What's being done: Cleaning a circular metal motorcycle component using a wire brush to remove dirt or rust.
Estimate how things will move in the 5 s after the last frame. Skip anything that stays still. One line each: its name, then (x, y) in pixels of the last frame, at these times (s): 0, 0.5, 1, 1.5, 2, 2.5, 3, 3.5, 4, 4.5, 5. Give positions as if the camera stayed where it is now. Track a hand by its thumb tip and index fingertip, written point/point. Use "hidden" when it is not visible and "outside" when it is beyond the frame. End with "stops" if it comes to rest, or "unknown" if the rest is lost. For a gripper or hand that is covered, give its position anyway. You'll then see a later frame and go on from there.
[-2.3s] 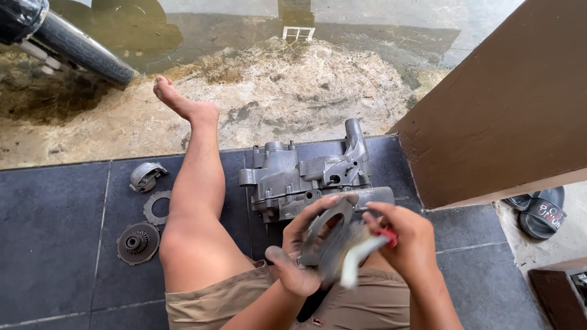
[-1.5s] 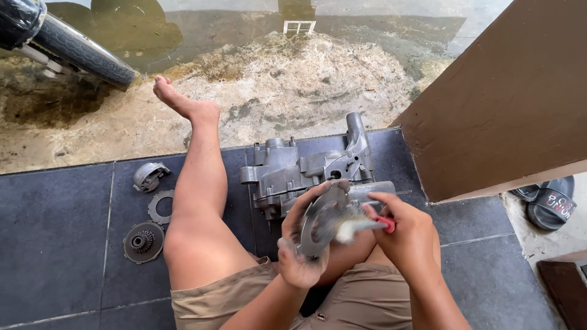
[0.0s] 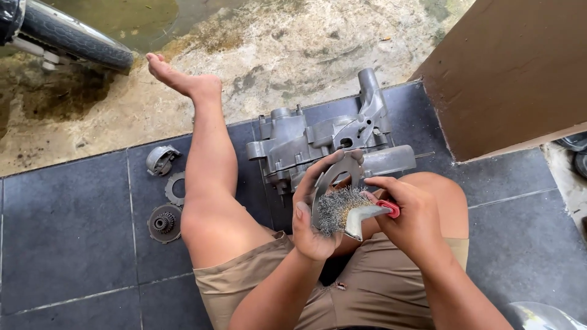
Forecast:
wire brush with red and white handle: (356, 213) (356, 213) (356, 213) (356, 211) (360, 208) (371, 205) (367, 207) (364, 206) (358, 208) (360, 196) (367, 197)
left hand: (297, 207)/(341, 153) (297, 197)/(341, 148) (301, 193)/(338, 148) (297, 211)/(339, 146) (301, 200)/(338, 145) (311, 194)/(340, 142) (312, 195)/(339, 148) (306, 195)/(339, 145) (306, 201)/(342, 148) (297, 203)/(337, 150) (281, 210)/(337, 156)
right hand: (374, 201)/(363, 183) (375, 199)/(362, 179) (369, 199)/(367, 181) (370, 201)/(360, 180) (370, 201)/(360, 182) (374, 207)/(367, 182) (376, 212)/(367, 186) (377, 196)/(368, 179) (374, 190)/(368, 177) (379, 187)/(376, 175) (385, 185)/(388, 175)

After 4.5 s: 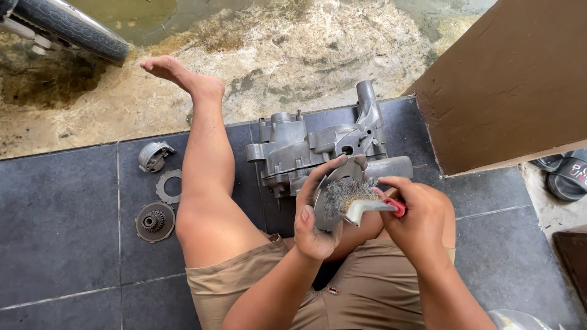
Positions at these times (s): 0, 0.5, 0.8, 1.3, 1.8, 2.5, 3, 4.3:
metal clutch plate ring: (337, 192) (337, 196) (332, 197) (334, 201) (335, 187) (341, 176) (343, 162) (322, 122)
wire brush with red and white handle: (360, 204) (367, 206) (366, 204) (374, 207) (349, 227) (352, 226) (353, 203) (332, 194)
left hand: (304, 210)/(343, 158) (290, 217)/(346, 165) (284, 222)/(345, 164) (274, 223)/(345, 167) (278, 214)/(343, 165) (307, 204)/(343, 148) (302, 175)/(345, 139) (279, 142)/(325, 102)
right hand: (378, 196)/(376, 185) (385, 195)/(388, 185) (384, 202)/(376, 194) (387, 195)/(384, 192) (370, 202)/(369, 198) (369, 208)/(369, 202) (370, 196)/(376, 192) (362, 158)/(372, 156)

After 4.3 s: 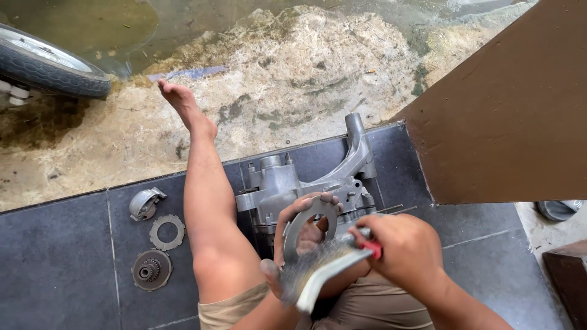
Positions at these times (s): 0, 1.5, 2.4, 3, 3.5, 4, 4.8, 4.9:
metal clutch plate ring: (310, 231) (325, 326) outside outside outside outside outside outside
wire brush with red and white handle: (326, 268) (351, 273) (368, 272) (353, 286) (359, 301) (362, 294) (351, 274) (338, 312)
left hand: (264, 258)/(312, 204) outside/(328, 266) outside/(313, 280) outside/(327, 310) outside outside/(334, 329) outside/(315, 295) outside/(314, 287)
right hand: (356, 227)/(366, 224) (374, 290)/(374, 278) (385, 279)/(379, 278) (359, 285)/(357, 280) (362, 300)/(353, 285) (364, 292)/(358, 279) (359, 273)/(356, 266) (356, 276)/(353, 272)

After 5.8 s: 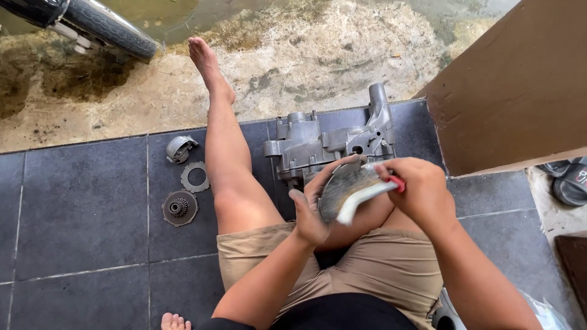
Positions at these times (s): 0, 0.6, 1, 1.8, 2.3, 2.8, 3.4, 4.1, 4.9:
metal clutch plate ring: (338, 190) (335, 197) (341, 203) (336, 199) (335, 198) (333, 197) (337, 197) (334, 201) (328, 195)
wire brush with red and white handle: (360, 192) (352, 202) (375, 192) (367, 189) (372, 192) (365, 197) (345, 236) (358, 219) (348, 223)
left hand: (284, 197)/(358, 161) (304, 196)/(365, 169) (292, 201)/(367, 173) (295, 201)/(355, 180) (310, 197)/(355, 178) (312, 194)/(348, 167) (293, 217)/(351, 171) (299, 230)/(345, 168) (303, 195)/(342, 183)
right hand: (385, 185)/(377, 174) (387, 178)/(382, 170) (398, 172)/(393, 166) (399, 180)/(388, 169) (405, 190)/(392, 179) (399, 185)/(390, 178) (380, 206)/(375, 202) (371, 213)/(372, 208) (370, 220)/(369, 213)

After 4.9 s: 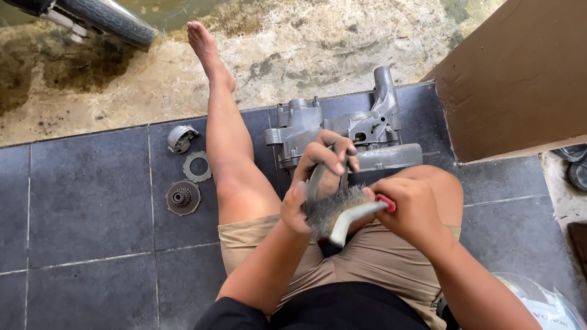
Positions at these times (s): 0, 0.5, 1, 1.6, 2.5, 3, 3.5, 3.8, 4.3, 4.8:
metal clutch plate ring: (326, 185) (329, 189) (352, 209) (329, 204) (324, 209) (322, 227) (325, 234) (332, 227) (343, 221) (336, 226)
wire brush with red and white handle: (349, 213) (353, 212) (378, 246) (370, 213) (349, 241) (362, 230) (361, 244) (364, 230) (359, 255) (345, 261)
left hand: (299, 185)/(340, 172) (310, 199)/(347, 176) (339, 218)/(382, 181) (284, 218)/(339, 176) (281, 245)/(338, 179) (287, 258)/(354, 185) (288, 255)/(354, 190) (287, 249)/(354, 188) (298, 247)/(358, 175) (289, 260)/(348, 186)
right hand: (372, 210)/(370, 203) (371, 207)/(370, 200) (386, 199)/(388, 189) (379, 186)/(384, 180) (357, 202)/(358, 199) (362, 194)/(360, 195) (359, 200)/(361, 199) (365, 206)/(367, 201) (351, 210)/(353, 209) (350, 220)/(351, 217)

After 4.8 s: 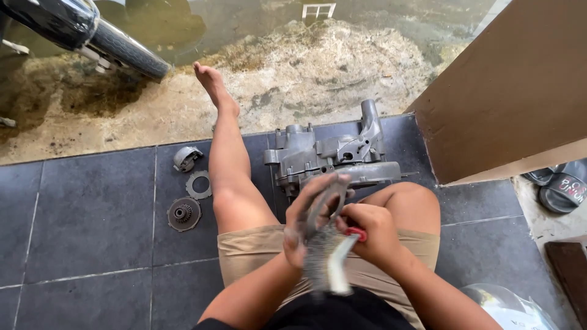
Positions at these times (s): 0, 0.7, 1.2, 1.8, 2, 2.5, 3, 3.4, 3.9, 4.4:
metal clutch plate ring: (324, 209) (316, 247) (312, 215) (303, 173) (306, 167) (306, 176) (304, 176) (304, 175) (310, 194) (311, 197)
wire brush with red and white handle: (335, 258) (339, 260) (339, 259) (322, 226) (323, 222) (327, 226) (327, 225) (324, 223) (308, 218) (309, 218)
left hand: (285, 233)/(335, 180) (271, 273)/(323, 208) (289, 231)/(332, 192) (278, 189)/(313, 159) (278, 185)/(315, 157) (279, 189)/(317, 159) (280, 185)/(316, 154) (279, 182)/(313, 151) (246, 81)/(269, 105) (245, 85)/(260, 90)
right hand: (340, 221)/(341, 218) (341, 253)/(334, 242) (335, 230)/(334, 224) (322, 209)/(321, 202) (324, 209)/(321, 200) (327, 215)/(323, 203) (330, 215)/(327, 201) (328, 212)/(327, 201) (326, 203)/(327, 195) (327, 196)/(328, 189)

